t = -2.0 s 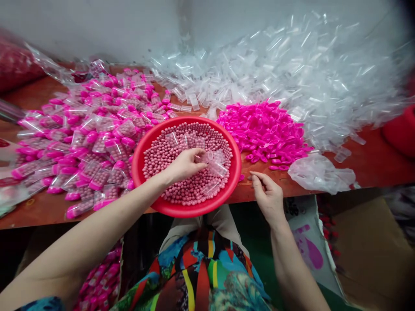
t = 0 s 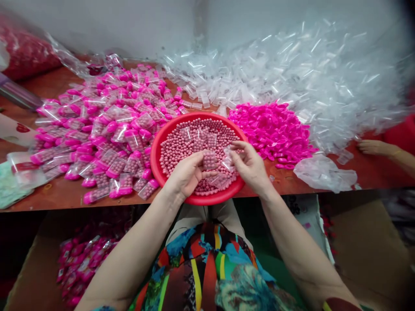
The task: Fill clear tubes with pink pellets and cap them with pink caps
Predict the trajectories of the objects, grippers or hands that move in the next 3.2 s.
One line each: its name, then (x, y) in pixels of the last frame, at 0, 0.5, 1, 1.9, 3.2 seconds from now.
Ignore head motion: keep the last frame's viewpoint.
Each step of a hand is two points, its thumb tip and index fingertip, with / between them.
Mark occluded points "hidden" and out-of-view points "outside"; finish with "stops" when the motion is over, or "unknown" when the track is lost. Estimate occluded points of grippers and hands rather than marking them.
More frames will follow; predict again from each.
clear plastic tube: (209, 161) (222, 169) (227, 168) (224, 168) hidden
pink cap: hidden (260, 153) (250, 147) (229, 161) hidden
left hand: (206, 154)/(212, 153) (223, 160)/(227, 161) (230, 160)/(231, 154) (230, 161)/(231, 163) (183, 127)/(182, 124)
right hand: (233, 154)/(233, 144) (264, 154)/(261, 152) (253, 150)/(247, 141) (250, 144)/(230, 142) (205, 143)/(203, 141)

